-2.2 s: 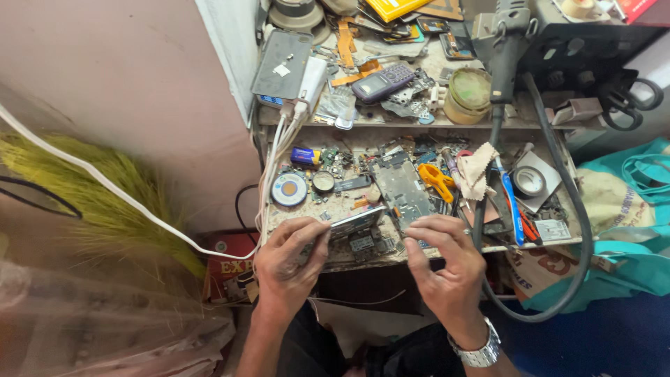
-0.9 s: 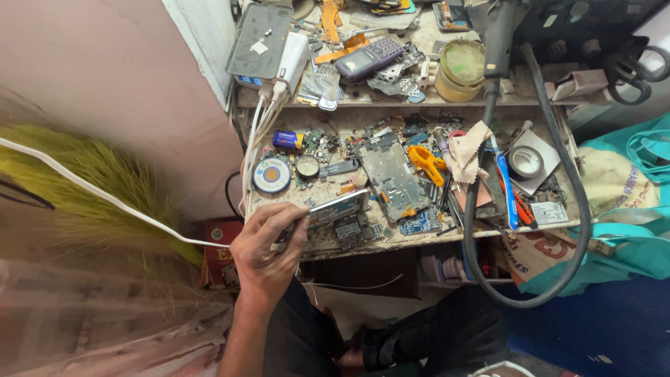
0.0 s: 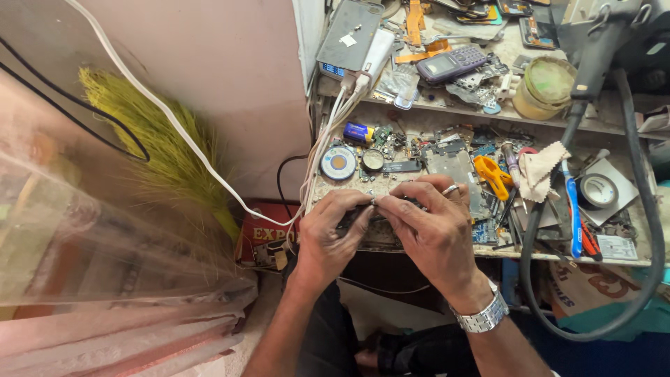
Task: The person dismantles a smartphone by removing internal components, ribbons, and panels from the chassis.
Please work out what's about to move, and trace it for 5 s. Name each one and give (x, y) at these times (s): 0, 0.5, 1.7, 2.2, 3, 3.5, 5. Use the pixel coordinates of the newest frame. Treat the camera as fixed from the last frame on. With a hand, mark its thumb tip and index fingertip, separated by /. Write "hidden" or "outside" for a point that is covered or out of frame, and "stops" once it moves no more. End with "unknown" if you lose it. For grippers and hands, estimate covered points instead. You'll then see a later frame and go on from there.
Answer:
opened smartphone with exposed circuit board: (379, 206) (378, 205) (336, 203) (342, 228) (354, 253) (347, 269) (347, 304)
left hand: (370, 210)/(366, 196) (368, 215)/(358, 194) (306, 197)/(283, 169) (322, 208)/(306, 179) (333, 248)/(313, 215) (294, 249)/(332, 219) (339, 269)/(335, 245)
right hand: (382, 211)/(381, 198) (399, 195)/(406, 189) (416, 188)/(418, 184) (396, 207)/(397, 197) (390, 286)/(379, 261) (384, 295)/(375, 271) (373, 308)/(366, 282)

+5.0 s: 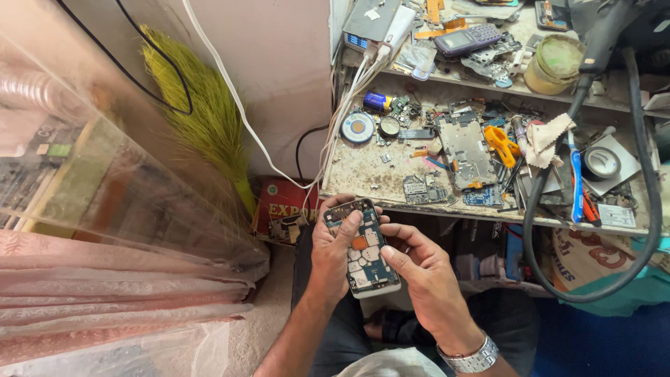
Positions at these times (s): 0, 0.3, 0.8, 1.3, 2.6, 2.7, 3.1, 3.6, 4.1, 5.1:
opened smartphone with exposed circuit board: (362, 248) (367, 256) (368, 284) (371, 300) (378, 322) (378, 322) (377, 316) (376, 337) (377, 350) (368, 340)
left hand: (356, 215)/(353, 197) (351, 214)/(329, 196) (354, 253)/(354, 241) (353, 267)/(356, 260) (364, 292)/(364, 281) (362, 291)/(365, 283) (376, 285)/(368, 276) (373, 306)/(366, 298) (360, 303)/(370, 308) (357, 288)/(361, 301)
right hand: (385, 252)/(379, 231) (384, 255)/(374, 235) (378, 284)/(369, 262) (380, 300)/(371, 279) (384, 343)/(367, 304) (385, 344)/(368, 304) (391, 333)/(371, 296) (383, 361)/(366, 317) (398, 351)/(380, 322) (376, 186)/(380, 180)

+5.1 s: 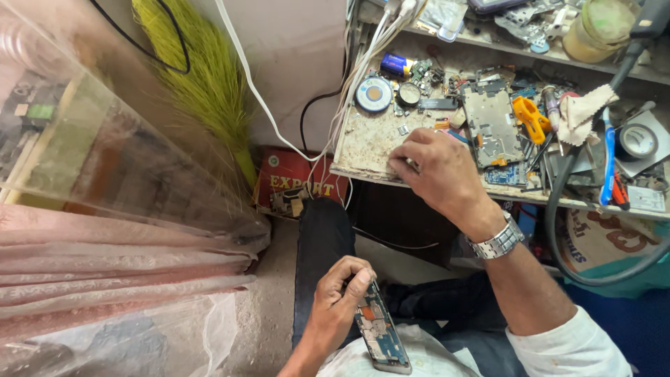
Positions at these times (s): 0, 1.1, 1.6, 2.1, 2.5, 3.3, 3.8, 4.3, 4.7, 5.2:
opened smartphone with exposed circuit board: (378, 327) (386, 329) (387, 331) (387, 336) (391, 353) (390, 367) (389, 366) (389, 368) (391, 370) (393, 376)
left hand: (367, 272)/(370, 285) (376, 277)/(375, 282) (379, 276)/(377, 281) (377, 277)/(378, 283) (381, 293)/(380, 297) (388, 312)/(381, 314) (384, 311)/(381, 313) (387, 316)/(380, 316) (389, 323)/(381, 322) (397, 336)/(386, 328)
right hand: (392, 162)/(396, 157) (399, 305)/(391, 286) (399, 298)/(393, 292) (409, 302)/(404, 294) (407, 313)/(400, 304) (403, 325)/(395, 316) (402, 328)/(392, 314) (401, 328)/(394, 314) (403, 329)/(395, 316) (403, 328)/(401, 328)

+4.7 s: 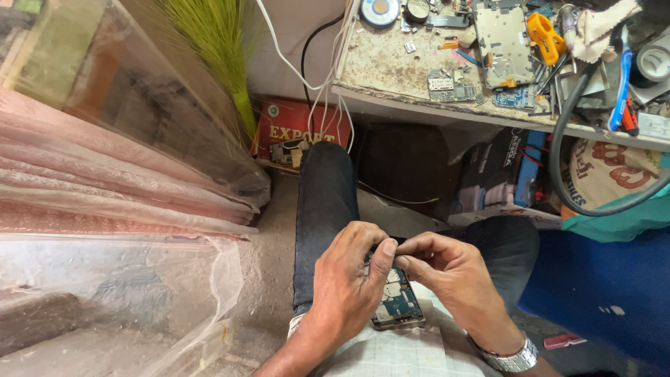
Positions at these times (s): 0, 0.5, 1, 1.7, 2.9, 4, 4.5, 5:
opened smartphone with exposed circuit board: (394, 290) (396, 292) (393, 293) (391, 292) (386, 289) (382, 294) (377, 299) (376, 287)
left hand: (392, 244)/(384, 246) (402, 252)/(390, 249) (396, 252)/(388, 252) (396, 261)/(385, 251) (388, 258)/(375, 244) (376, 259)/(378, 243) (374, 258)/(369, 242) (373, 248)/(371, 245)
right hand: (405, 262)/(398, 251) (406, 260)/(404, 262) (405, 267)/(400, 265) (405, 269)/(399, 258) (403, 259)/(395, 264) (400, 266)/(387, 267) (440, 220)/(429, 218) (432, 71)/(434, 61)

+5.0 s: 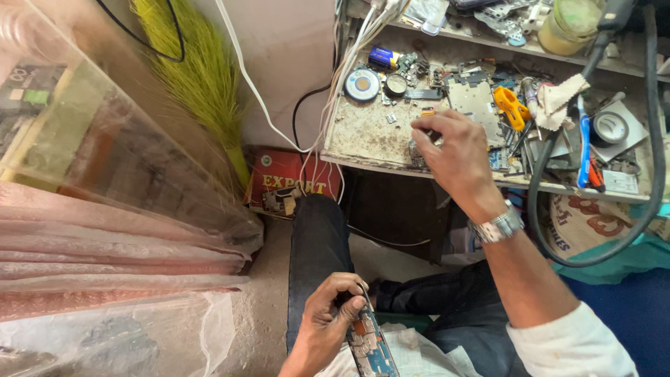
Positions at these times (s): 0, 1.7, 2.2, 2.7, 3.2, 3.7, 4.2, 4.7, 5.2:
opened smartphone with exposed circuit board: (367, 338) (350, 300) (367, 312) stops
left hand: (364, 299)/(362, 295) (347, 276)/(341, 272) (361, 286)/(356, 270) (361, 290)/(362, 277) stops

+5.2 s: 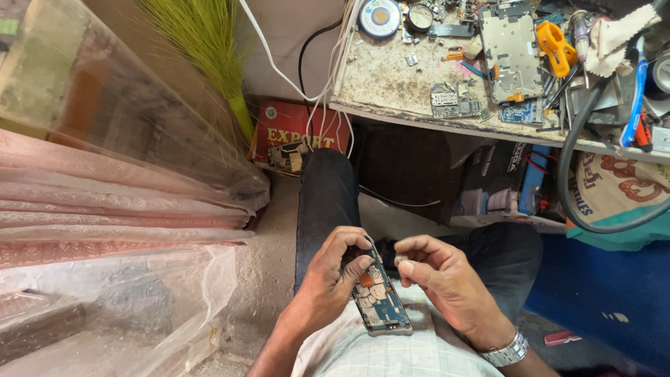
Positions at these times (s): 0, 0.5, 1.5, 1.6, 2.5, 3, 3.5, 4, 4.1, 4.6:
tiny metal phone component: hidden hidden hidden hidden (444, 153) (425, 201) (421, 214) (422, 222) stops
right hand: (406, 266)/(399, 252) (412, 260)/(399, 248) (427, 85)/(433, 77) (428, 77)/(432, 71) (450, 161)/(446, 152) (434, 205)/(426, 198) (432, 216)/(419, 204) (435, 220)/(425, 214) (434, 222)/(424, 215) (432, 229)/(425, 225)

